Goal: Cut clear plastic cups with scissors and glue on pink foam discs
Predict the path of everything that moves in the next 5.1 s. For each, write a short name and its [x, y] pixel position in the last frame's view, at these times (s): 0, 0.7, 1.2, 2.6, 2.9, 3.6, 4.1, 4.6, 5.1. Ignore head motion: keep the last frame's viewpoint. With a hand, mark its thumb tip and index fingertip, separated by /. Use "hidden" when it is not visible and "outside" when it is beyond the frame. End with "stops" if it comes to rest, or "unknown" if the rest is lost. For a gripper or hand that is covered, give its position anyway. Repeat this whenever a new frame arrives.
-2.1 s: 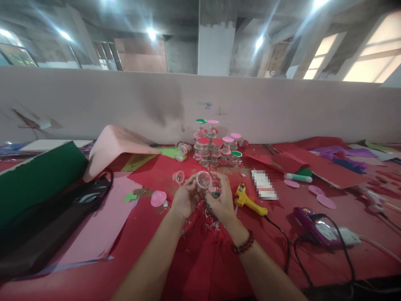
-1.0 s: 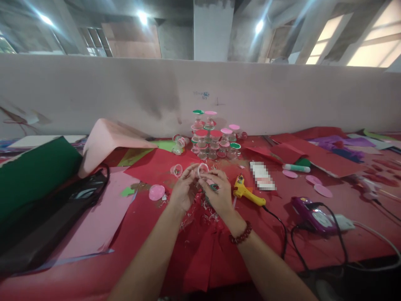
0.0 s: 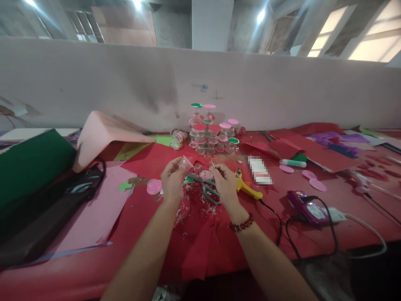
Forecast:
green-handled scissors: [206, 186] [202, 181] [205, 173] [202, 173] [201, 175] [199, 173] [199, 174] [200, 174] [203, 171]
left hand: [187, 164]/[183, 159] [179, 160]/[182, 159] [184, 162]/[180, 157] [184, 166]/[179, 160] [182, 164]/[179, 157] [182, 165]/[175, 160] [180, 164]/[175, 159] [180, 162]/[175, 156] [191, 170]/[181, 156]
right hand: [212, 169]/[208, 174] [211, 190]/[209, 180] [205, 182]/[207, 168] [206, 178]/[201, 169] [200, 181]/[198, 175] [203, 182]/[200, 169] [204, 182]/[199, 178] [199, 182]/[198, 173] [206, 181]/[204, 167]

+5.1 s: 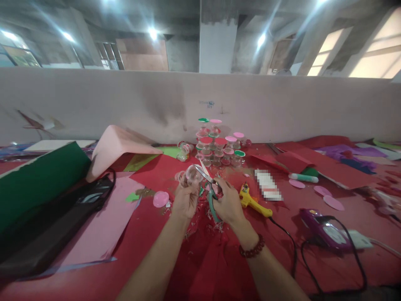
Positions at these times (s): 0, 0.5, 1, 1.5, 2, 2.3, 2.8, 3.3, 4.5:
left hand: [199, 183]/[189, 168] [200, 182]/[192, 170] [198, 181]/[191, 170] [198, 183]/[191, 169] [198, 180]/[191, 170] [199, 180]/[192, 166] [199, 180]/[194, 168] [198, 178]/[194, 169] [192, 176]/[186, 167]
right hand: [213, 194]/[211, 180] [215, 192]/[211, 179] [210, 194]/[208, 189] [213, 196]/[215, 198] [212, 193]/[212, 179] stops

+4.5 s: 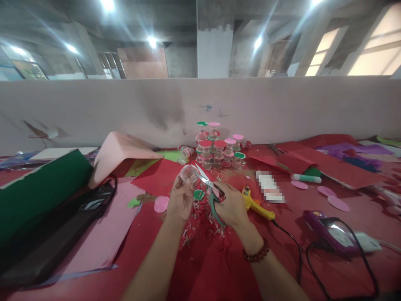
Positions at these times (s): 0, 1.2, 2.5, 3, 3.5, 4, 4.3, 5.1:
clear plastic cup: [189, 176] [192, 175] [187, 174] [187, 173] [191, 175] [200, 179] stops
left hand: [191, 180]/[186, 171] [194, 181]/[187, 167] [189, 177]/[186, 170] [190, 179]/[186, 168] [192, 179]/[189, 171] [202, 183]/[198, 172] [204, 184]/[203, 174] [202, 184]/[197, 177]
right hand: [213, 195]/[211, 183] [210, 192]/[207, 191] [214, 197]/[208, 194] [207, 199]/[205, 200] [211, 196]/[211, 182] [219, 194]/[215, 182] [216, 191]/[213, 186] [216, 196]/[216, 182]

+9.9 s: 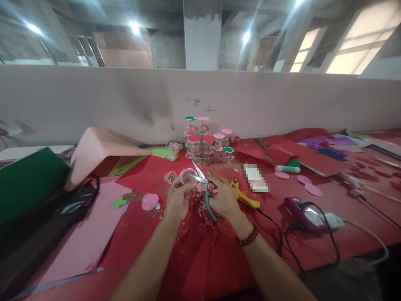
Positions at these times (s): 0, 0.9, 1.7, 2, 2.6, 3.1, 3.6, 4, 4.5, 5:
left hand: [196, 182]/[191, 174] [201, 184]/[196, 177] [202, 185]/[197, 180] [202, 184]/[196, 178] [197, 183]/[192, 176] [202, 186]/[197, 181] [200, 185]/[195, 177] [200, 185]/[195, 177] [199, 185]/[193, 175] [196, 184]/[190, 175]

